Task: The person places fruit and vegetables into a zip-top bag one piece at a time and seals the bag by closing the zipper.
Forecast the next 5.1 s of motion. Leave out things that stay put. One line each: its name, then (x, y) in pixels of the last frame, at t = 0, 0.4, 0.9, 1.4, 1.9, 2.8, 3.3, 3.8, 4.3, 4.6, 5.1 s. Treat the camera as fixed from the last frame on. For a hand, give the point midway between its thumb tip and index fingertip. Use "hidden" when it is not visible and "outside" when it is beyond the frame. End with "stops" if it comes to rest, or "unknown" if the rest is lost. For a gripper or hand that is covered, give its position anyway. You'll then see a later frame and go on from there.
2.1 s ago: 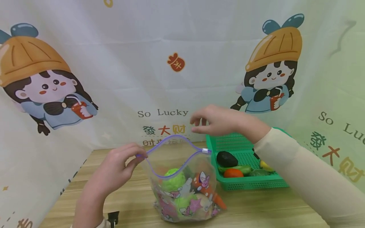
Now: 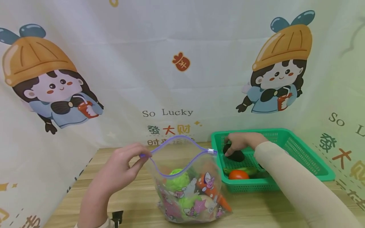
black avocado: (234, 154) (227, 136) (207, 115) (186, 150) (208, 193) stops
right hand: (217, 146) (213, 134) (199, 115) (178, 146) (185, 159) (191, 160) (205, 165) (235, 143) (233, 147) (229, 135) (221, 137)

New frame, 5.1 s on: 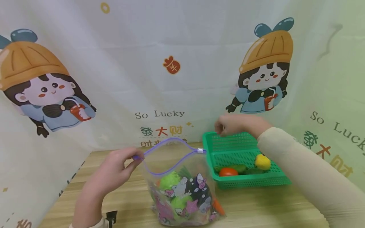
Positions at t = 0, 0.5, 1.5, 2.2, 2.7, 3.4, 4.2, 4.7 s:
long green pepper: (234, 168) (233, 167) (235, 144) (170, 137) (158, 167) (162, 188) stops
right hand: (212, 136) (230, 165) (223, 138) (168, 132) (154, 157) (158, 168) (162, 168) (162, 175)

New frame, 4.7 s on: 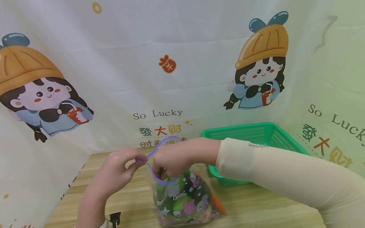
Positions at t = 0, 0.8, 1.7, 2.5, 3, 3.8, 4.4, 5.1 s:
yellow peach with red blush: (262, 158) (262, 158) (262, 158) (261, 157) (257, 148) (219, 113) (174, 135) (160, 165)
right hand: (162, 174) (170, 141) (235, 140) (248, 153) (244, 146) (211, 116) (172, 138) (166, 158)

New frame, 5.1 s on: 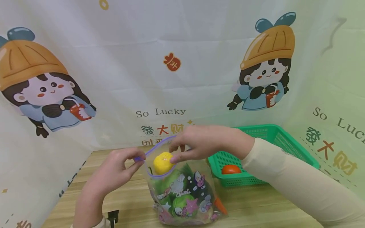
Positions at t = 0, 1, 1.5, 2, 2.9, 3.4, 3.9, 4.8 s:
clear printed zip-top bag with purple zipper: (180, 186) (190, 188) (190, 188) (191, 192) (190, 189) stops
yellow peach with red blush: (164, 163) (172, 165) (171, 166) (167, 174) (171, 173) stops
left hand: (144, 159) (149, 161) (151, 161) (154, 161) (149, 160) stops
right hand: (169, 157) (195, 171) (176, 173) (169, 185) (186, 179) (193, 171) (197, 131) (213, 158)

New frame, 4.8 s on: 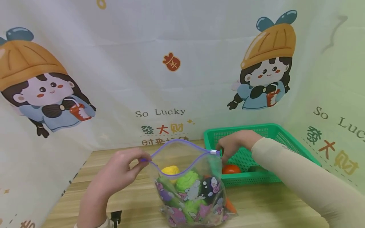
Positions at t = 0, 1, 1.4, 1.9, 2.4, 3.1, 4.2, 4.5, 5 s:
orange persimmon: (231, 170) (233, 169) (228, 161) (217, 125) (216, 135) (193, 149) (177, 167) stops
left hand: (148, 160) (148, 160) (148, 160) (148, 160) (149, 160) (151, 160) (148, 160) (147, 171) (147, 165)
right hand: (213, 158) (218, 167) (212, 155) (209, 122) (211, 130) (186, 148) (193, 160) (191, 170) (192, 162)

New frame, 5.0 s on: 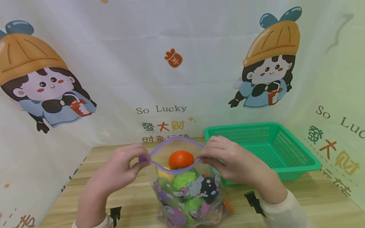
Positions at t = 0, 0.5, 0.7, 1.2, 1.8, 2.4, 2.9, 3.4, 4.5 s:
round dark green fruit: (259, 168) (259, 168) (259, 168) (259, 168) (259, 168) (259, 168) (259, 168) (260, 168) (216, 120)
left hand: (148, 162) (151, 170) (150, 171) (149, 172) (150, 168) stops
right hand: (194, 160) (193, 164) (194, 162) (206, 152) (211, 141) (223, 126) (232, 145) (244, 165) (204, 118)

